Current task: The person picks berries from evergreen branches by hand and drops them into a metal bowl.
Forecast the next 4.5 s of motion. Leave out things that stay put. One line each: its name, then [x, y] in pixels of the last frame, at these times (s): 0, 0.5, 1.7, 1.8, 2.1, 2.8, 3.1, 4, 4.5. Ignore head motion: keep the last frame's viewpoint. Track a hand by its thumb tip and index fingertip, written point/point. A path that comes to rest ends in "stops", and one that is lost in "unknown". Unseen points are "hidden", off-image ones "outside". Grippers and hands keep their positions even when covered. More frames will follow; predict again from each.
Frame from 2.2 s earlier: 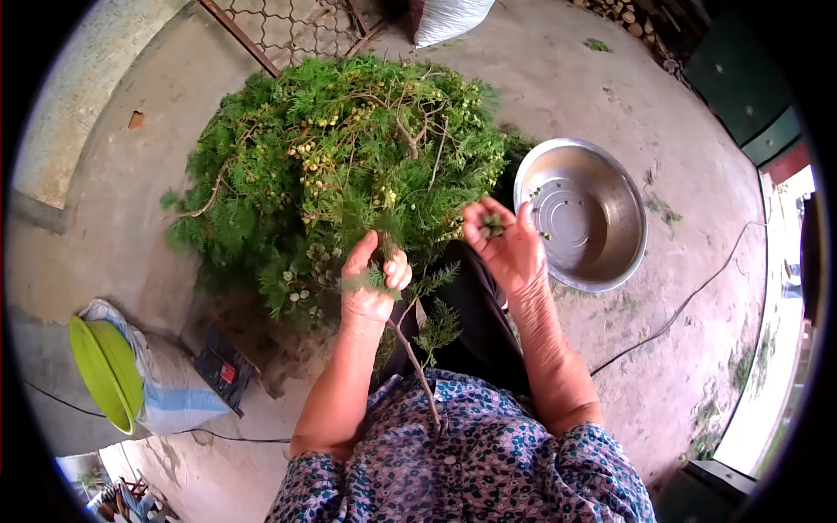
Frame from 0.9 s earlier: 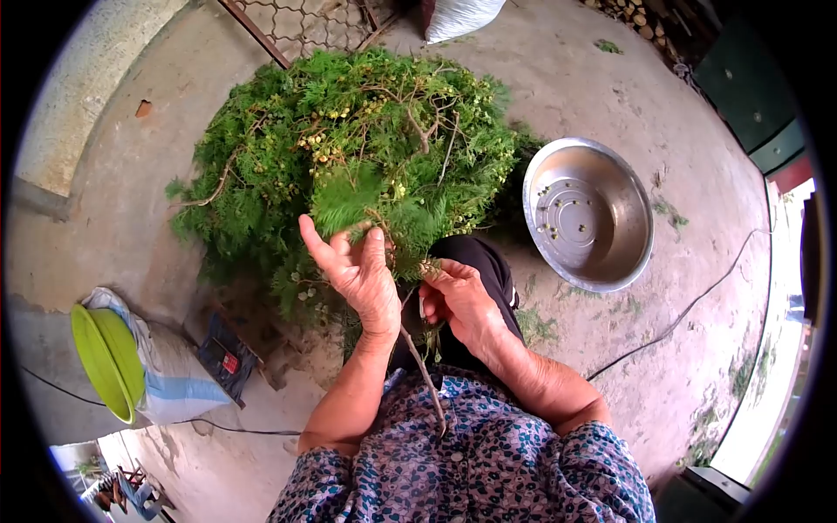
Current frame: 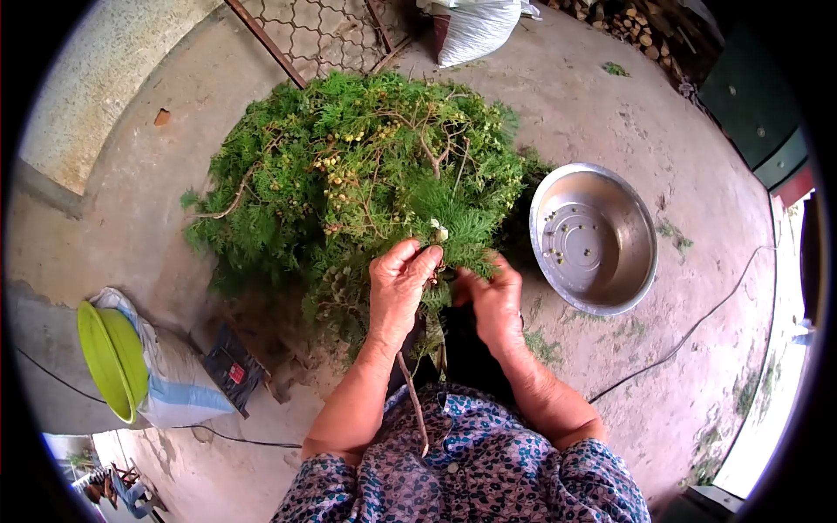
evergreen branch with berries: [412, 277] [420, 267] [432, 283] [429, 288] [388, 298] [421, 297] [437, 302] [436, 296] [445, 291]
left hand: [435, 248]/[431, 261] [454, 265]/[451, 268] [411, 239]/[427, 239] [391, 238]/[411, 237] [349, 289]/[361, 307] [408, 303]/[400, 297] [450, 322]/[439, 316] [456, 259]/[437, 278] [453, 250]/[458, 253]
right hand: [464, 265]/[461, 258] [461, 259]/[464, 246] [423, 362]/[423, 360] [408, 398]/[410, 388] [407, 385]/[394, 371] [513, 343]/[504, 329] [527, 313]/[515, 302] [479, 294]/[466, 300] [484, 284]/[474, 273]

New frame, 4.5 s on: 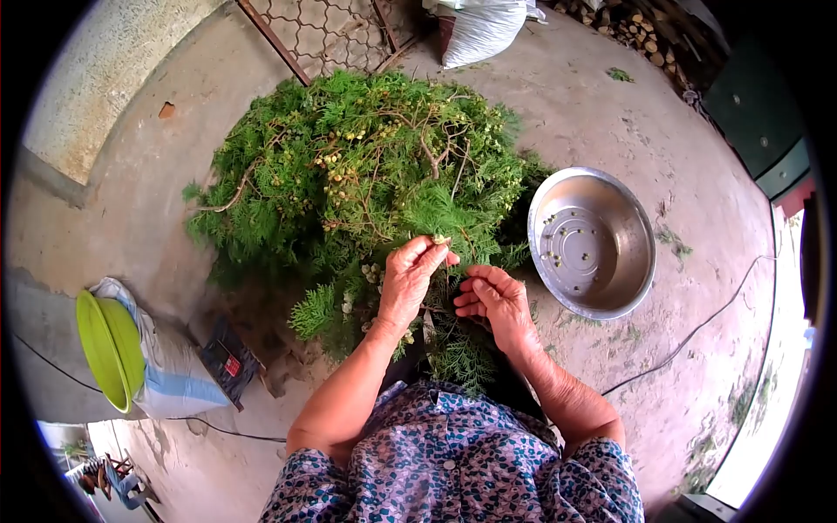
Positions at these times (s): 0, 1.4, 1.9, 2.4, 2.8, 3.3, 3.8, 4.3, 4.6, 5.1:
evergreen branch with berries: [438, 288] [409, 305] [403, 296] [420, 277] [423, 275] [426, 273] [426, 271] stops
left hand: [446, 247]/[451, 250] [382, 344]/[385, 339] [375, 324]/[378, 313] [407, 311]/[407, 298] [407, 305]/[406, 295] [408, 301]/[405, 291] [403, 299]/[406, 289] [410, 302]/[410, 296] stops
right hand: [477, 281]/[468, 270] [443, 316]/[433, 312] [418, 324]/[414, 312] [425, 298]/[420, 291] [424, 286]/[416, 284] [439, 273]/[429, 269] [445, 270]/[431, 259] [427, 283]/[415, 276] stops

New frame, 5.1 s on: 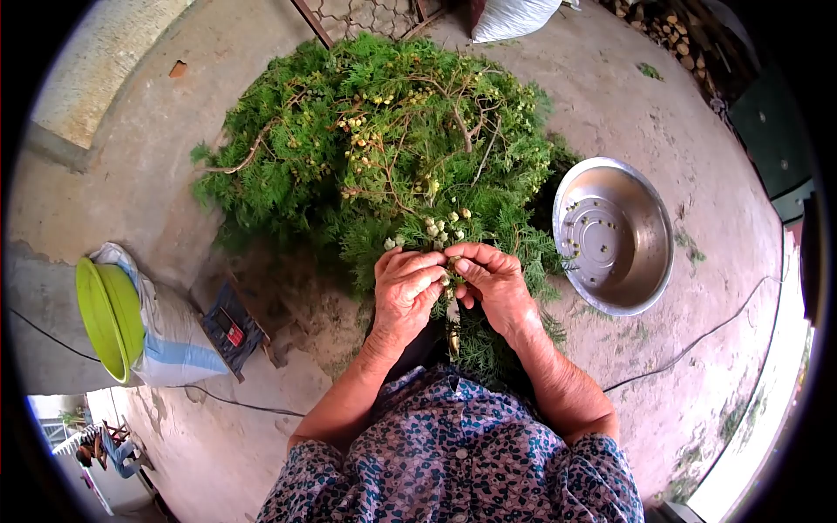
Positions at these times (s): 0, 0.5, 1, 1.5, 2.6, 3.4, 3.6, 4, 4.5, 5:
evergreen branch with berries: [458, 245] [456, 246] [448, 245] [459, 256] [455, 275] [447, 274] [450, 273] [449, 271] [443, 269] [440, 266]
handful of green berries: [469, 260] [474, 254] [481, 253] [487, 253] hidden hidden hidden hidden hidden hidden
left hand: [439, 282]/[441, 271] [446, 273]/[439, 265] [443, 269]/[438, 263] [448, 271]/[441, 264] [382, 288]/[381, 279] [416, 296]/[411, 276] [418, 296]/[423, 277] [392, 280]/[388, 268] [322, 272]/[328, 263] [351, 264]/[367, 247]
right hand: [460, 261]/[451, 253] [479, 253]/[474, 239] [465, 264]/[456, 247] [496, 237]/[488, 235] [635, 237]/[628, 233] [502, 302]/[503, 286] [494, 296]/[494, 274] [469, 293]/[465, 268] [471, 292]/[465, 268] [456, 298]/[463, 268]

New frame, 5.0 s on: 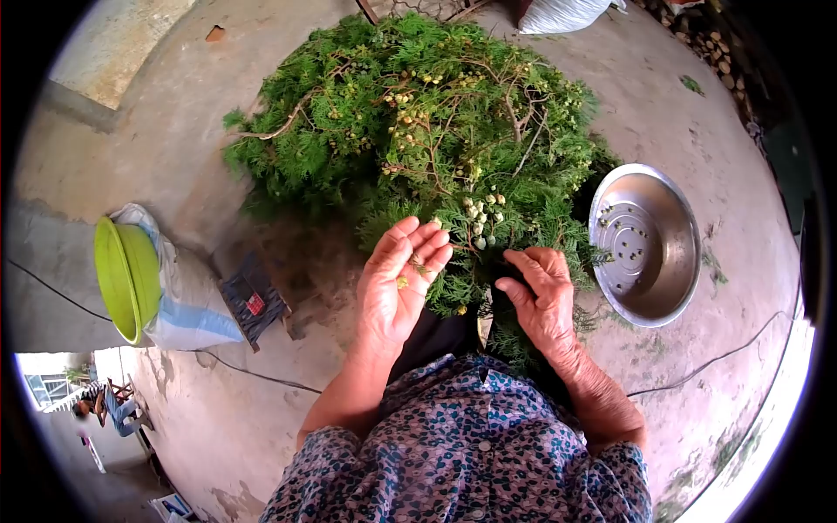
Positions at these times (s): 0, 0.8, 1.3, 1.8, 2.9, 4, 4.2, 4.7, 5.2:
handful of green berries: [403, 280] [383, 258] [372, 246] hidden hidden hidden hidden hidden hidden
left hand: [397, 239]/[415, 223] [440, 222]/[432, 207] [357, 200]/[371, 199] [447, 211]/[432, 207] [421, 195]/[419, 201] [447, 239]/[455, 220] [439, 240]/[444, 224] [381, 233]/[383, 221] [479, 259]/[483, 253]

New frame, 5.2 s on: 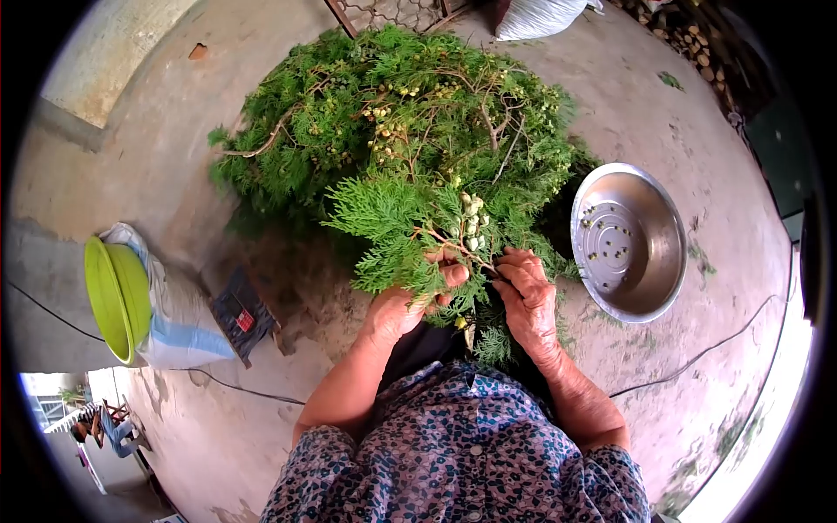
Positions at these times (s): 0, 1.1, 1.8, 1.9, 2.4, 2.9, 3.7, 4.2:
evergreen branch with berries: [468, 251] [471, 246] [479, 247] [478, 246] [476, 248] [477, 251] [455, 237] [486, 240]
handful of green berries: hidden [437, 312] [437, 318] [435, 329] [437, 337] [446, 339] [622, 277] hidden
left hand: [456, 268]/[461, 262] [429, 280]/[449, 300] [423, 277]/[459, 307] [422, 280]/[455, 319] [439, 293]/[454, 329] [462, 307]/[466, 338] [638, 245]/[636, 257] [662, 221]/[638, 231]
right hand: [500, 284]/[500, 271] [503, 279]/[503, 265] [507, 280]/[509, 264] [507, 280]/[507, 264] [507, 279]/[508, 265] [503, 285]/[506, 267] [478, 274]/[481, 267] [508, 278]/[513, 257]

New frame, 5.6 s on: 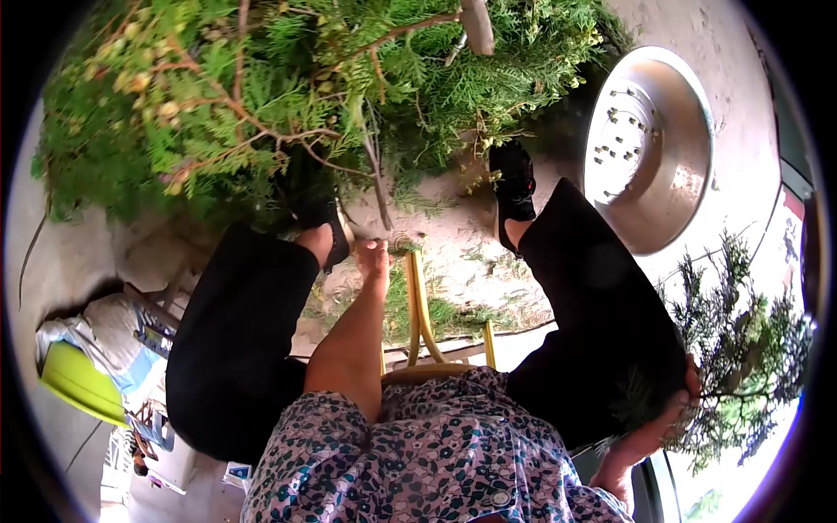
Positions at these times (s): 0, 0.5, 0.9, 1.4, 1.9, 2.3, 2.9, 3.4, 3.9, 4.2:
evergreen branch with berries: [730, 360] [730, 345] [734, 351] [701, 320] [687, 362] [442, 481] [431, 512] [416, 444] [417, 460] [418, 426]
left hand: [384, 242]/[375, 242] [413, 236]/[414, 231] [426, 225]/[422, 228] [651, 238]/[657, 209] [572, 373]/[607, 358] outside/[335, 507] [368, 513]/outside [455, 460]/[468, 443] [452, 459]/[466, 452] [452, 450]/[463, 447]
right hand: [685, 395]/[693, 366] [685, 396]/[691, 372] [684, 400]/[691, 371] [664, 371]/[670, 349] [666, 406]/[680, 403] [516, 467]/[521, 481] [467, 490]/[475, 500] [424, 437]/[433, 431] [390, 477]/[381, 457] [436, 465]/[425, 431]

